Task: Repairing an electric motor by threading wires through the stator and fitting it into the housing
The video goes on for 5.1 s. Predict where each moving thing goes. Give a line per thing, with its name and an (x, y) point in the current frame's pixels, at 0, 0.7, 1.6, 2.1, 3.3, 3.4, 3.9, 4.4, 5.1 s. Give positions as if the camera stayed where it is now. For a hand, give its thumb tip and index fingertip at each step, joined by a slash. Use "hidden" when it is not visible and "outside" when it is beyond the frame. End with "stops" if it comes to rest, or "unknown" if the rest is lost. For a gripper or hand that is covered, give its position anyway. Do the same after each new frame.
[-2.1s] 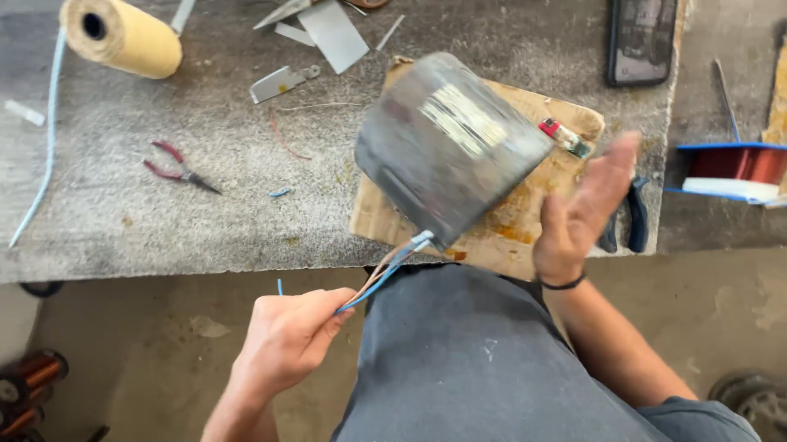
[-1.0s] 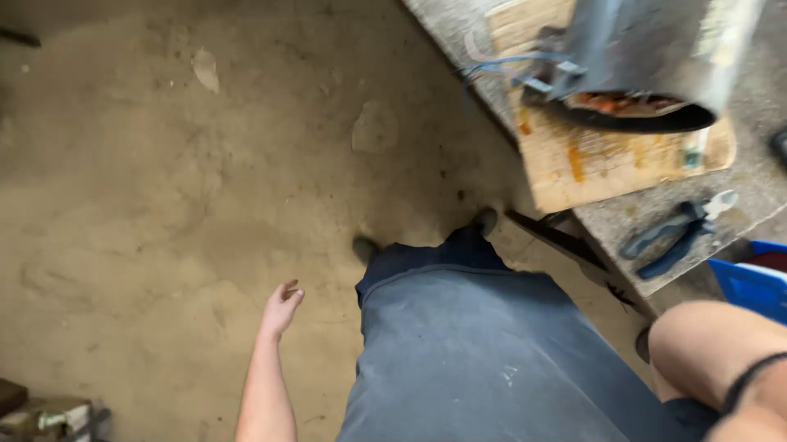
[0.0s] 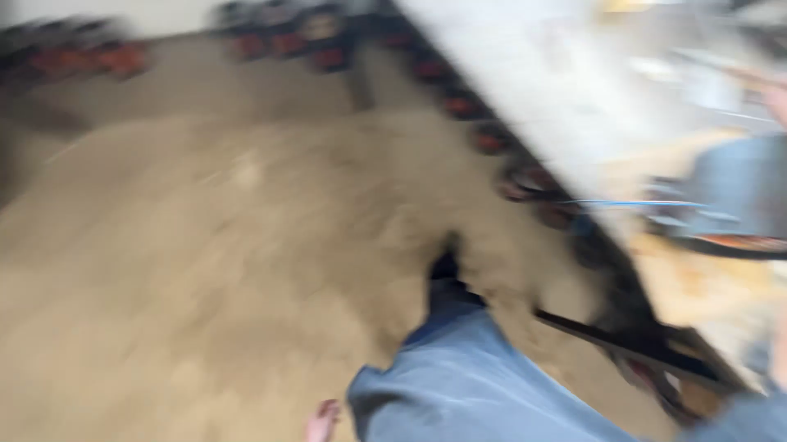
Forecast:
grey cylindrical motor housing with stator and lead wires: (735, 196) (735, 196) (735, 196) (735, 196) (735, 196) (735, 196) (735, 196) (735, 196) (716, 152)
green-handled screwdriver: outside outside outside outside outside outside (661, 364) (685, 262) (689, 258)
left hand: (337, 392)/(339, 388) (359, 246)/(358, 246) (378, 188)/(375, 192) (527, 357)/(528, 341) outside outside (669, 366)/(670, 349) (680, 219)/(678, 217) (670, 222)/(674, 230)

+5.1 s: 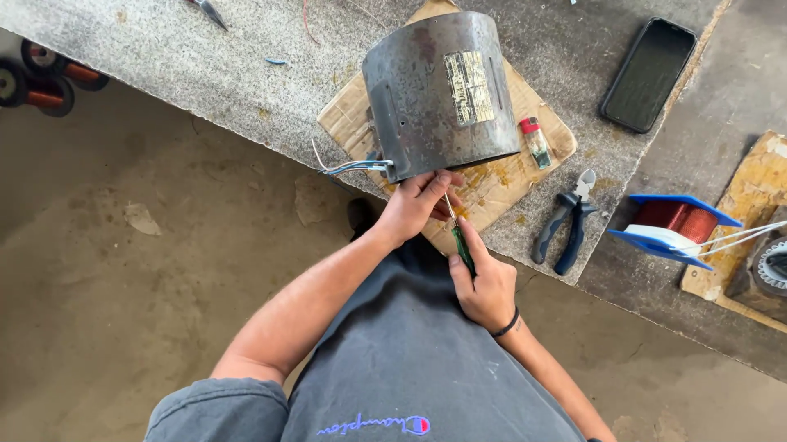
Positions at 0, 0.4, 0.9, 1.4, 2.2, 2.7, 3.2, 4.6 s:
grey cylindrical motor housing with stator and lead wires: (440, 96) (432, 101) (430, 100) (425, 95) (419, 97) (417, 104) (415, 103) (410, 107)
green-handled screwdriver: (455, 221) (446, 228) (436, 223) (407, 206) (424, 225) (421, 226) (418, 222) (415, 229)
left hand: (447, 177)/(460, 181) (442, 180)/(454, 188) (438, 175)/(452, 187) (427, 169)/(446, 185) (408, 215)/(419, 167) (412, 222)/(422, 168) (408, 217)/(414, 168) (398, 212)/(403, 181)
right hand: (452, 257)/(457, 214) (452, 257)/(457, 219) (449, 256)/(452, 214) (428, 219)/(436, 175) (451, 270)/(459, 230) (446, 260)/(450, 223) (445, 257)/(449, 216) (442, 268)/(447, 224)

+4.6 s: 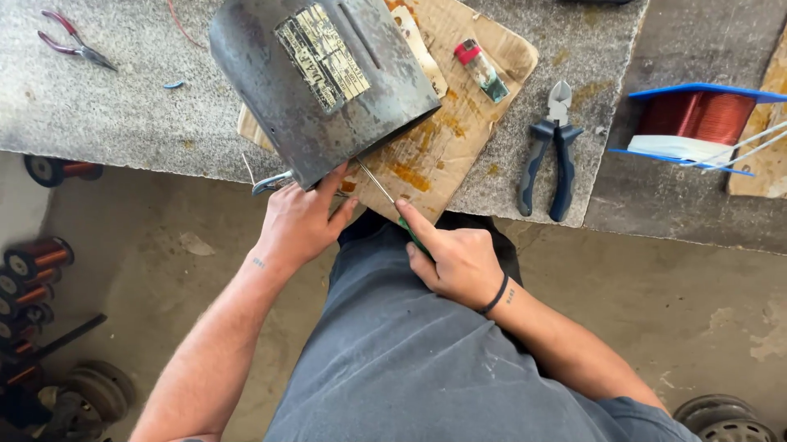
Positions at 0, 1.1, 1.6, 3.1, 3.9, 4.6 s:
grey cylindrical motor housing with stator and lead wires: (322, 81) (315, 79) (321, 81) (312, 86) (310, 86) (342, 83)
green-handled screwdriver: (393, 204) (375, 201) (392, 205) (365, 198) (369, 208) (420, 209)
left hand: (353, 202)/(346, 167) (348, 200)/(356, 148) (354, 207)/(368, 158) (351, 200)/(351, 147) (348, 197)/(359, 149) (387, 200)/(384, 157)
right hand: (412, 251)/(401, 203) (381, 227)/(371, 174) (404, 252)/(392, 201) (371, 230)/(358, 175) (375, 244)/(362, 185) (428, 243)/(424, 209)

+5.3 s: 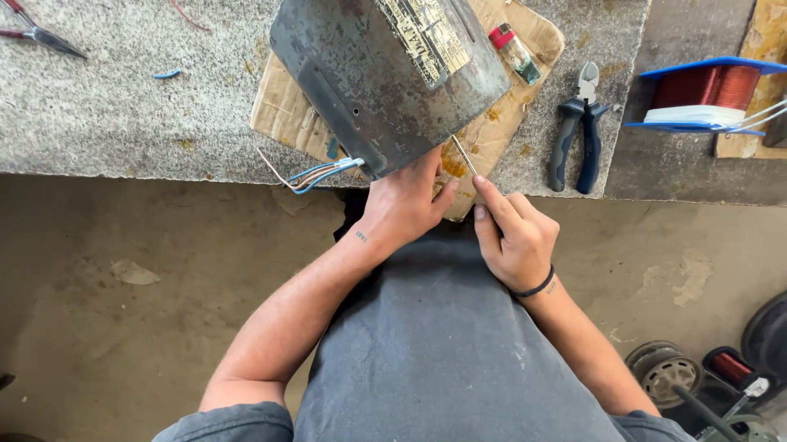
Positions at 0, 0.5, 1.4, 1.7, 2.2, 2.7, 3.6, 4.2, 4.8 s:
grey cylindrical motor housing with stator and lead wires: (389, 69) (388, 73) (368, 81) (368, 77) (370, 71) (372, 73) (370, 75) (382, 77) (373, 78)
green-handled screwdriver: (476, 176) (479, 166) hidden hidden (462, 169) (462, 165) (466, 160) (468, 160) (469, 154)
left hand: (460, 177)/(439, 166) (457, 171)/(438, 165) (438, 182)/(424, 128) (441, 173)/(421, 115) (439, 180)/(434, 155) (441, 175)/(428, 170) (444, 177)/(428, 170) (449, 175)/(431, 173) (456, 179)/(443, 163)
right hand: (483, 206)/(475, 180) (488, 200)/(479, 167) (435, 151)/(438, 111) (432, 155)/(443, 112) (474, 209)/(465, 179) (476, 209)/(464, 175) (481, 204)/(471, 169) (484, 203)/(467, 169) (465, 161)/(455, 130)

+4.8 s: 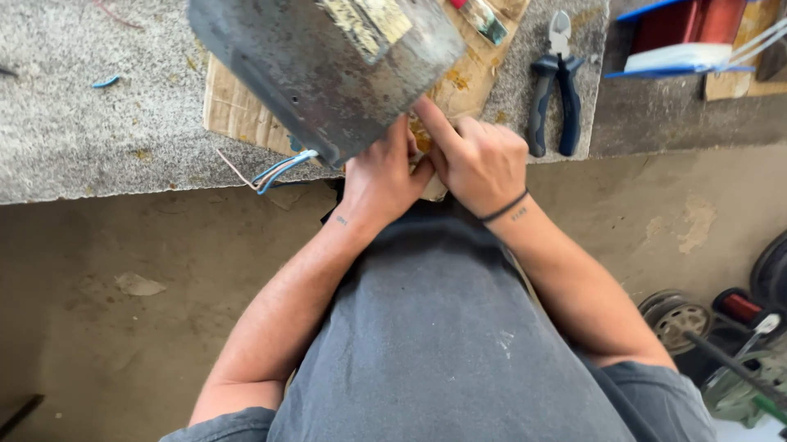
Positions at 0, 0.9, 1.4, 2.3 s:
grey cylindrical motor housing with stator and lead wires: (326, 56) (303, 17) (306, 25) (301, 39)
green-handled screwdriver: (436, 127) (437, 116) (450, 143) (423, 93)
left hand: (430, 155)/(414, 139) (416, 154)/(382, 75) (429, 164)/(407, 88) (421, 151)/(393, 75)
right hand: (434, 135)/(418, 102) (459, 158)/(445, 123) (473, 187)/(460, 155) (445, 138)/(428, 100)

